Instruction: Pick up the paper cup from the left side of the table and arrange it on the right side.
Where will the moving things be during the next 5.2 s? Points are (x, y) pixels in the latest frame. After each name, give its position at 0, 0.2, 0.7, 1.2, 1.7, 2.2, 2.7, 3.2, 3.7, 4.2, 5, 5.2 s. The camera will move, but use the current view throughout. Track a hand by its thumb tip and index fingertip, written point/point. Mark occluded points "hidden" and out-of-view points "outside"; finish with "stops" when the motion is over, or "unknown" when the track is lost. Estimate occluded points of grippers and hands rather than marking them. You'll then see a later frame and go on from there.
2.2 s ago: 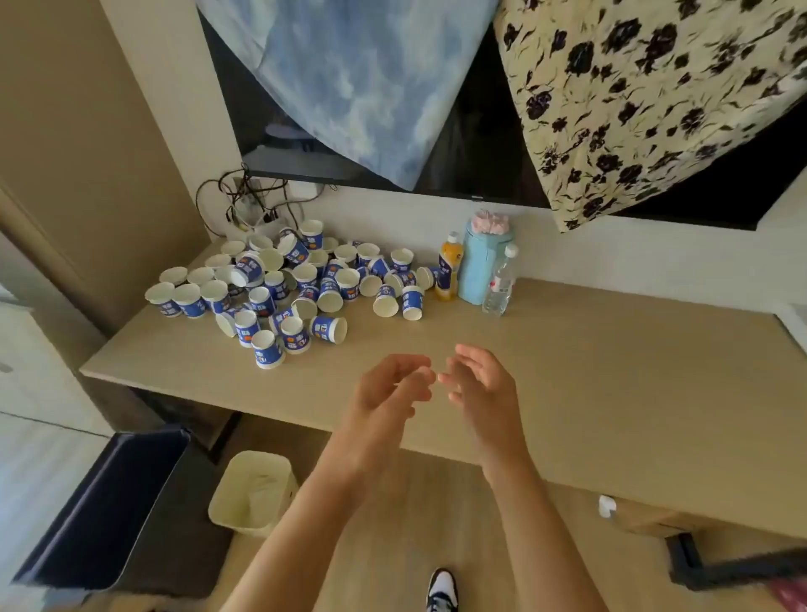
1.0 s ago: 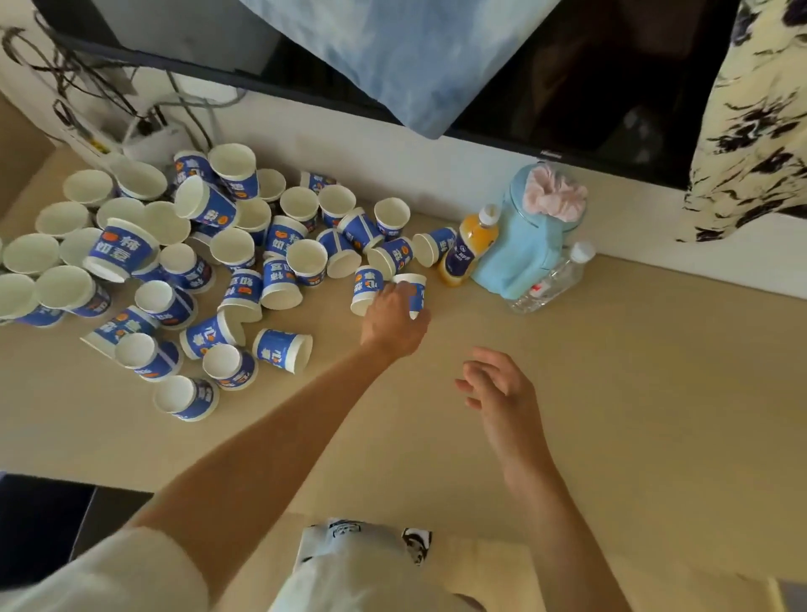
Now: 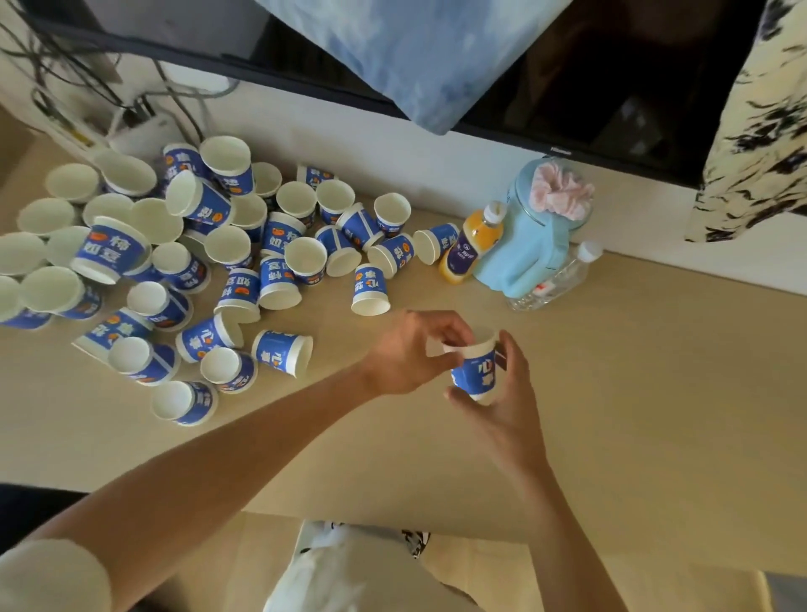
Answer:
blue and white paper cup: (474, 366) (475, 353) (464, 373) (492, 393) (574, 379) (650, 319) (622, 279) (609, 255) (606, 249) stops
blue and white paper cup: (369, 290) (369, 290) (375, 300) (406, 335) (524, 350) (650, 347) (658, 332) (651, 350) (655, 358) (656, 362) (679, 310) (658, 282)
left hand: (455, 358)/(464, 345) (456, 357)/(465, 333) (348, 314)/(382, 281) (402, 351)/(402, 315) (533, 380)/(512, 345) (679, 373)/(632, 341) (686, 355)/(639, 324) (670, 374)/(635, 341) (676, 383)/(631, 351) (678, 387)/(631, 355) (712, 338)/(664, 312) (680, 345)/(656, 325)
right hand: (449, 391)/(494, 335) (451, 374)/(479, 331) (444, 395)/(467, 362) (464, 414)/(496, 382) (545, 386)/(572, 370) (627, 332)/(652, 315) (605, 292)/(622, 275) (591, 272)/(609, 253) (588, 263)/(610, 247) (613, 276)/(639, 262) (671, 333)/(663, 307) (641, 301)/(652, 285)

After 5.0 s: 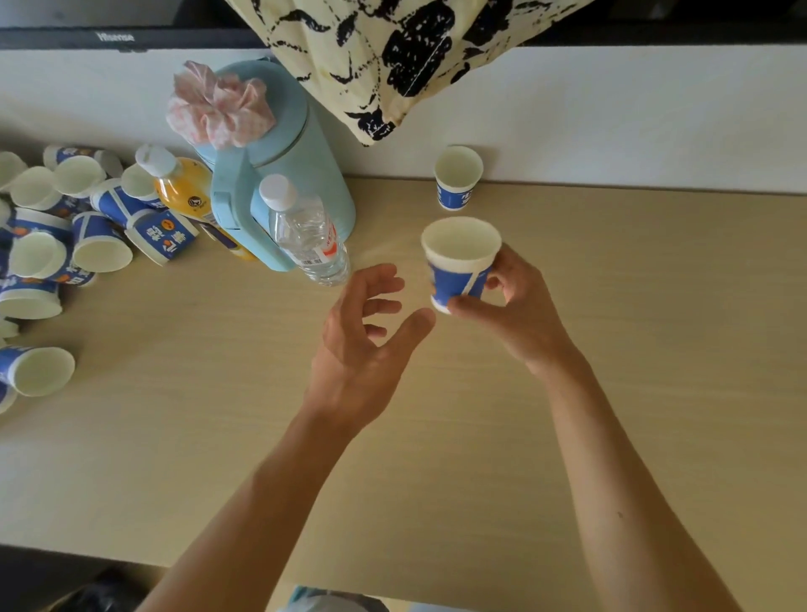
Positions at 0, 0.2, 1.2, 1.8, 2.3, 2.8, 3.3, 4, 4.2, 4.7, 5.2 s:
blue and white paper cup: (459, 262) (493, 218) (507, 179) stops
blue and white paper cup: (35, 371) (35, 371) (35, 371) (35, 371) (35, 371) (35, 371) (45, 367) outside outside outside (3, 471)
blue and white paper cup: (5, 399) (5, 399) (5, 399) (5, 399) (5, 399) (5, 399) (5, 399) (5, 399) (5, 399) (10, 386) (77, 406)
left hand: (431, 312)/(401, 272) (408, 325)/(391, 295) (381, 343)/(378, 319) (339, 365)/(337, 340) (158, 401)/(165, 367) outside (24, 405)/(36, 347) outside outside outside (9, 438)/(3, 390)
right hand: (447, 301)/(456, 259) (474, 250)/(498, 223) (486, 206)/(517, 182) (467, 290)/(508, 262) (233, 359)/(270, 293) (43, 405)/(51, 354) outside/(4, 367) outside outside outside outside

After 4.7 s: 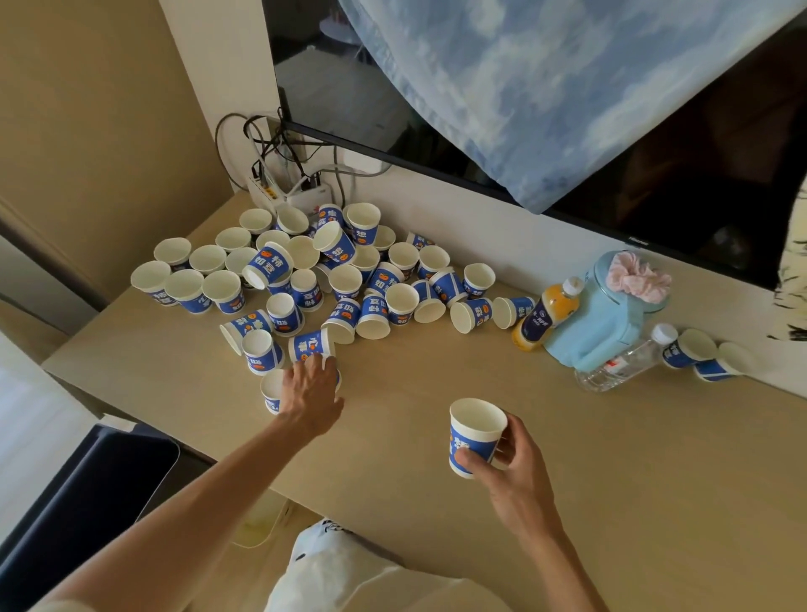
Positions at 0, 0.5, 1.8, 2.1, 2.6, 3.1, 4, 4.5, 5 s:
blue and white paper cup: (475, 437) (480, 449) (670, 478) (764, 491) outside (775, 387) (761, 375) stops
blue and white paper cup: (330, 380) (370, 413) (613, 439) (728, 460) (796, 452) outside (806, 453) outside outside
left hand: (345, 395)/(329, 357) (365, 422)/(373, 384) (640, 474)/(612, 432) (775, 503)/(726, 450) outside/(792, 437) outside outside/(796, 435) outside outside
right hand: (458, 457)/(477, 419) (464, 469)/(483, 432) (659, 492)/(673, 467) (747, 501)/(774, 480) (799, 439)/outside (761, 398)/(781, 383) (747, 388)/(771, 377) outside/(803, 426) outside

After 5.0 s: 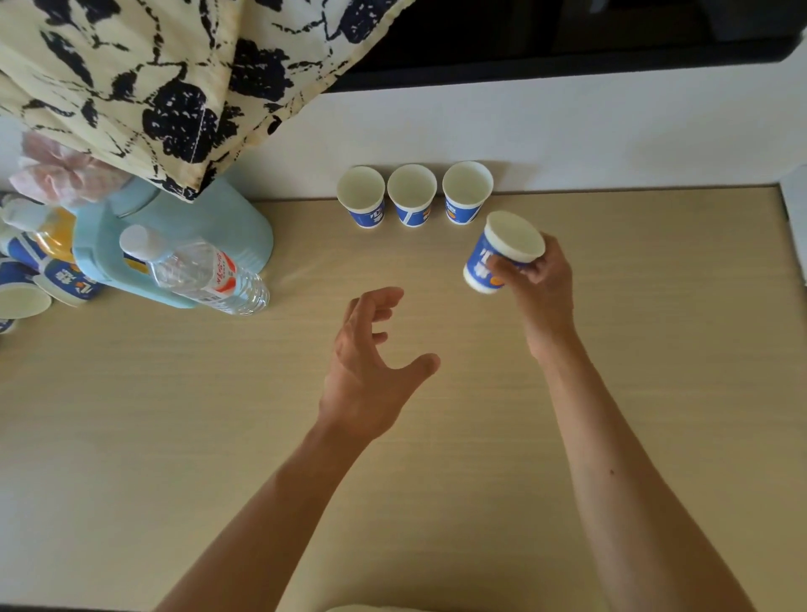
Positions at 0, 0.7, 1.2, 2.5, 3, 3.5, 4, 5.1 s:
blue and white paper cup: (502, 252) (526, 196) (523, 190) stops
left hand: (436, 356)/(403, 296) (422, 361)/(393, 316) (412, 365)/(386, 322) outside outside outside outside outside
right hand: (488, 266)/(511, 240) (503, 213)/(535, 188) (500, 211)/(534, 186) outside/(100, 559) outside outside outside outside

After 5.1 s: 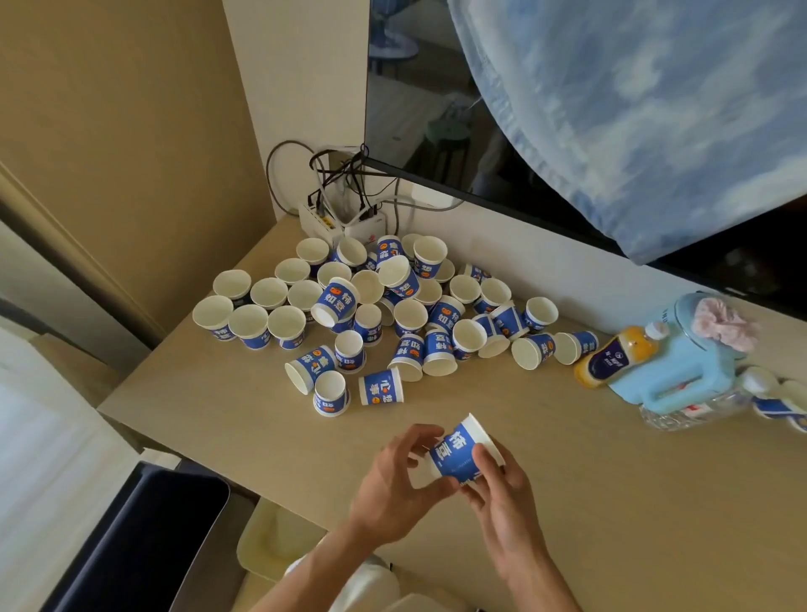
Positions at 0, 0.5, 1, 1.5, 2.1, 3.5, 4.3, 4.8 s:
blue and white paper cup: (462, 453) (498, 479) (499, 491) (613, 536) outside outside outside outside
blue and white paper cup: (381, 387) (389, 386) (405, 420) (518, 451) outside outside outside outside
left hand: (459, 482)/(444, 432) (405, 427)/(389, 372) (403, 440)/(395, 403) (531, 484)/(513, 444) outside outside outside unknown
right hand: (470, 448)/(471, 434) (504, 477)/(513, 457) (500, 497)/(511, 470) (593, 539)/(615, 516) outside outside outside outside

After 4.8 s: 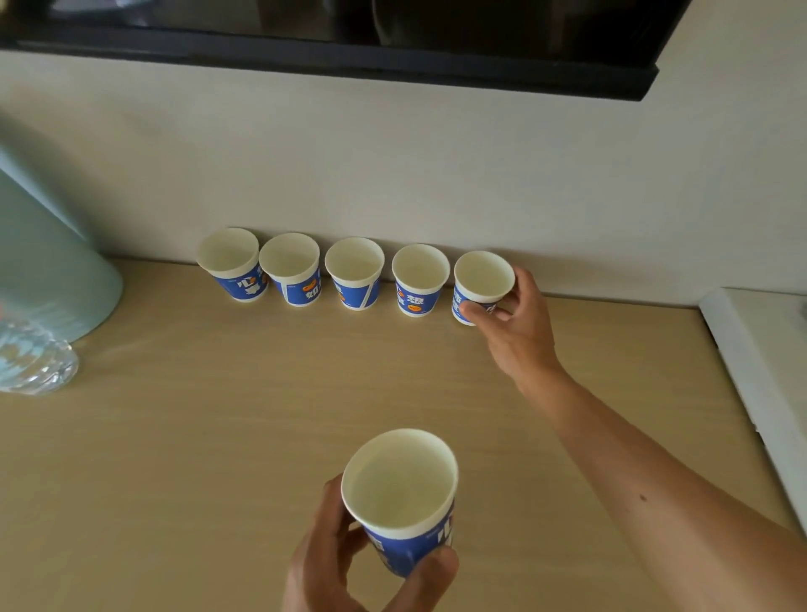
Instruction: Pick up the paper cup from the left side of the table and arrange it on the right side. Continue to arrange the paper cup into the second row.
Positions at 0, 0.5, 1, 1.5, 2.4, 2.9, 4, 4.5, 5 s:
blue and white paper cup: (398, 497) (408, 486) (486, 417) (547, 324) (532, 283) (533, 288) hidden hidden hidden
right hand: (461, 307)/(488, 273) (472, 319)/(516, 275) (516, 470)/(487, 381) (522, 350)/(547, 306) (504, 307)/(538, 270) (534, 345)/(577, 308) unknown

